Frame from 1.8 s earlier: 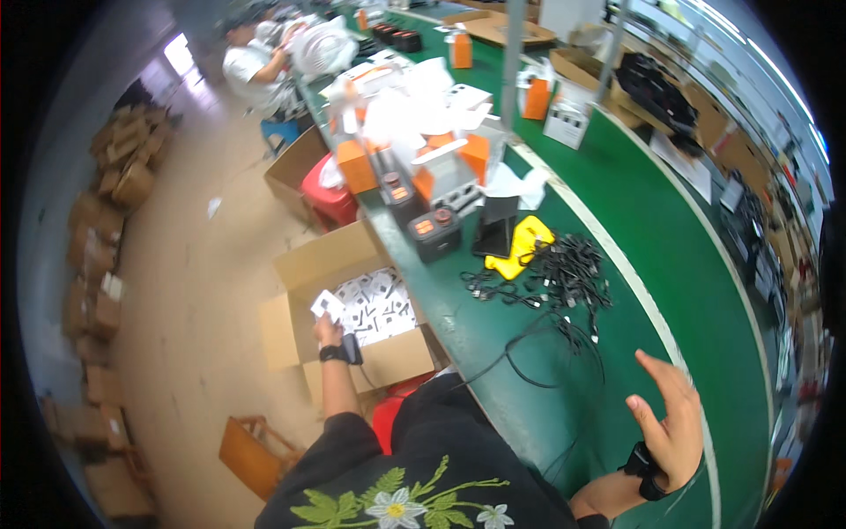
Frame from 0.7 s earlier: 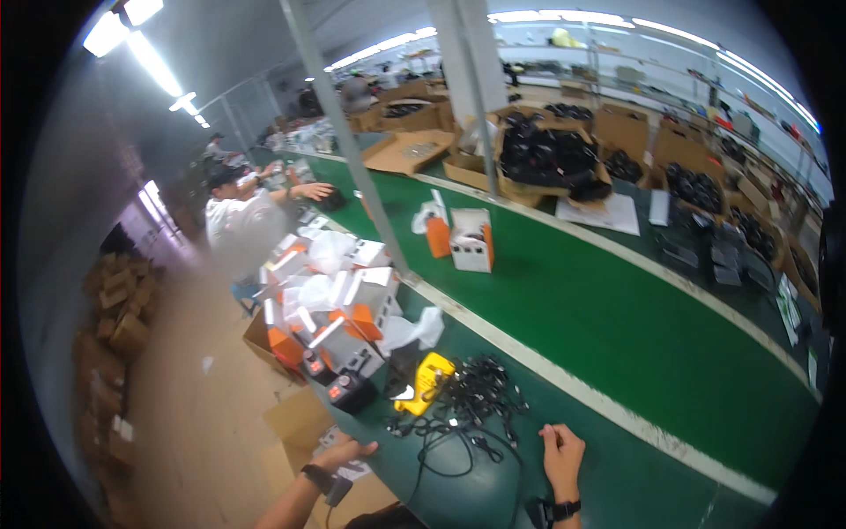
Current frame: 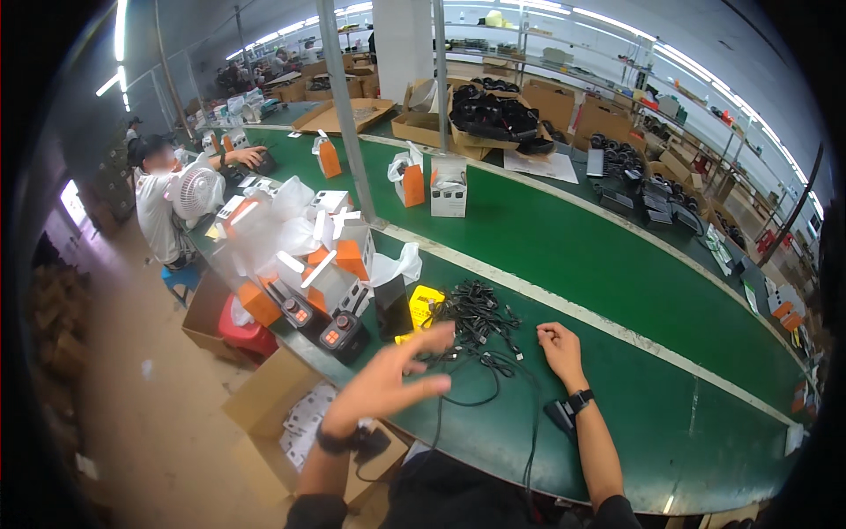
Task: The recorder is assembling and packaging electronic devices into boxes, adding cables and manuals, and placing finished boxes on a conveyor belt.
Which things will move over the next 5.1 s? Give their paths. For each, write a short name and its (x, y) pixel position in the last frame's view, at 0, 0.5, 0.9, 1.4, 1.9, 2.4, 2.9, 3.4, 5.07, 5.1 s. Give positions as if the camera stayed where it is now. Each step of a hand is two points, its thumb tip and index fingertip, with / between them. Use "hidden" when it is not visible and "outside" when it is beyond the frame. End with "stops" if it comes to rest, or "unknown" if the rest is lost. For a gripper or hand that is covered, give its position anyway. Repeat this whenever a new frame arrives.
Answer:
white and orange product box: (448, 188) (476, 196) (463, 205) (505, 330) (523, 351) (526, 355) (522, 354) (528, 362) (522, 382) (520, 384)
small coiled black cable: hidden (527, 322) (514, 336) (584, 281) (549, 345) (523, 354) (521, 350) (532, 360) hidden hidden
left hand: (450, 383)/(452, 327) (480, 220)/(457, 188) (470, 219)/(448, 196) (510, 363)/(488, 318) (528, 375)/(512, 341) (524, 366)/(513, 342) (524, 363)/(513, 336) (515, 363)/(518, 346) (512, 403)/(532, 387) (512, 403)/(532, 388)
right hand: (545, 331)/(543, 329) (524, 327)/(528, 319) (512, 347)/(510, 328) (583, 291)/(584, 279) (552, 353)/(551, 320) (535, 362)/(535, 354) (545, 365)/(537, 341) (544, 372)/(535, 352) (535, 402)/(538, 384) (534, 402)/(537, 384)

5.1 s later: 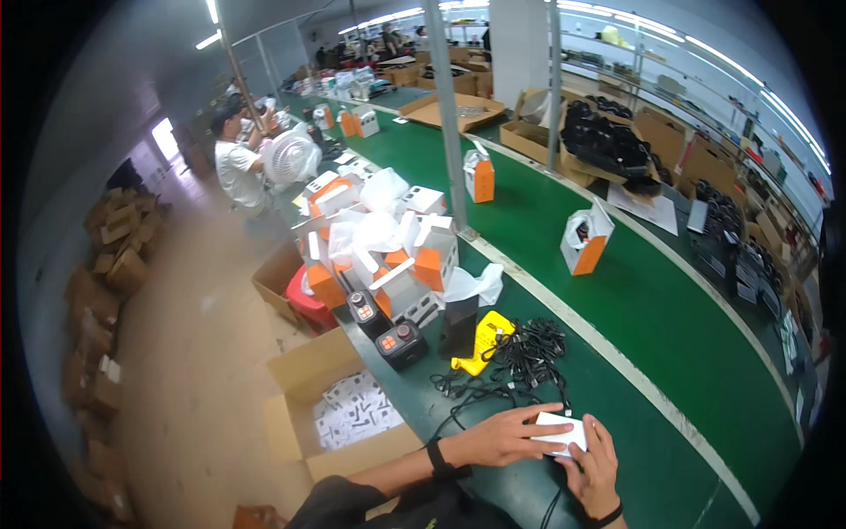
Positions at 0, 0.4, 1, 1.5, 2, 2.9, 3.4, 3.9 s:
white and orange product box: (560, 435) (579, 425) (741, 394) stops
white and orange product box: (586, 242) (586, 242) (586, 242) (586, 242) (614, 264) (623, 357) (645, 401) (605, 410)
small coiled black cable: hidden hidden (575, 378) (655, 352) (695, 368) (623, 379) hidden hidden
left hand: (543, 457)/(568, 449) (547, 454)/(577, 433) (467, 425)/(477, 390) (575, 407)/(580, 384) (605, 281)/(590, 226) (623, 382)/(628, 334) (624, 433)/(635, 383) (585, 439)/(600, 390)
right hand: (565, 461)/(574, 446) (575, 447)/(590, 412) (582, 394)/(595, 376) (660, 364)/(662, 355) (694, 383)/(702, 369) (639, 398)/(641, 386) (670, 424)/(673, 407) (608, 438)/(614, 421)

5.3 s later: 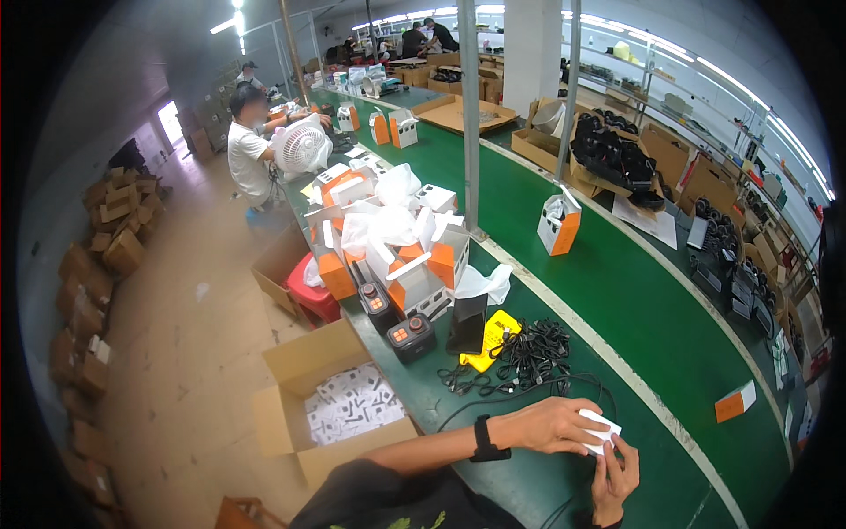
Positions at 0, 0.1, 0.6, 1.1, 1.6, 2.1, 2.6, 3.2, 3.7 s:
white and orange product box: (598, 432) (595, 438) (587, 441) (731, 366) stops
white and orange product box: (559, 225) (559, 225) (559, 225) (559, 225) (559, 225) (559, 225) (559, 225) (639, 293) (636, 408)
small coiled black cable: hidden hidden hidden hidden (585, 347) (629, 358) (692, 369) (649, 370) (609, 392)
left hand: (583, 455)/(603, 442) (574, 455)/(600, 443) (564, 450)/(592, 440) (518, 385)/(534, 375) (533, 398)/(545, 385) (624, 370)/(643, 338) (621, 300)/(622, 251) (609, 301)/(611, 271) (578, 433)/(592, 388)
right hand: (602, 458)/(610, 443) (594, 464)/(605, 445) (578, 456)/(607, 416) (655, 380)/(667, 361) (590, 356)/(593, 351) (645, 372)/(640, 364) (686, 364)/(681, 354) (650, 386)/(662, 366) (616, 415)/(621, 399)

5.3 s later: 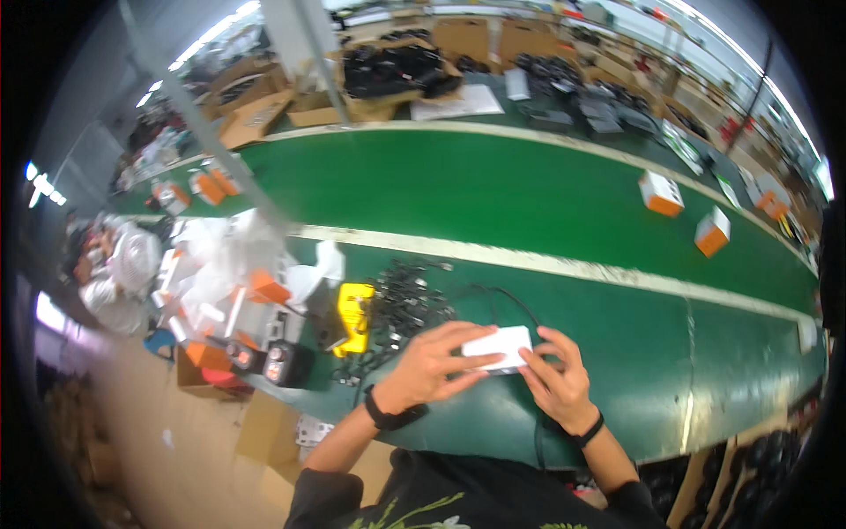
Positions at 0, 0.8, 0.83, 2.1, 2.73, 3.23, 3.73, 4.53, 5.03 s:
white and orange product box: (498, 350) (543, 284) (554, 264) (668, 218) stops
left hand: (486, 373)/(506, 356) (456, 379)/(465, 344) (445, 382)/(450, 345) (467, 368)/(467, 356) (505, 388)/(510, 371) (455, 354)/(459, 338) (453, 362)/(455, 345) (522, 374)/(543, 358) (522, 459)/(549, 461)
right hand: (527, 369)/(531, 352) (556, 305)/(558, 273) (568, 281)/(574, 250) (635, 440)/(643, 409) (706, 505)/(720, 496) unknown

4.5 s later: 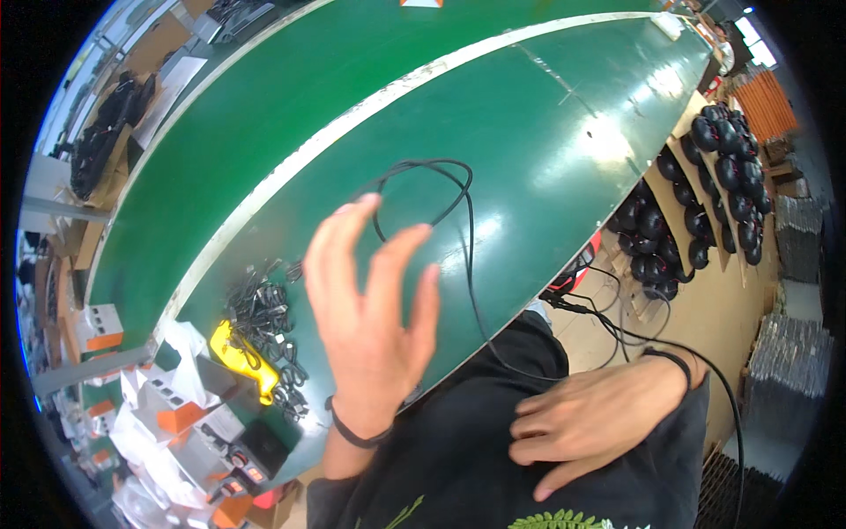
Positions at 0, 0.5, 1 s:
left hand: (415, 268)/(414, 231) (518, 345)/(546, 320) (188, 191)/(181, 165)
right hand: (542, 496)/(546, 449) (392, 489)/(383, 471) (403, 374)/(369, 280)

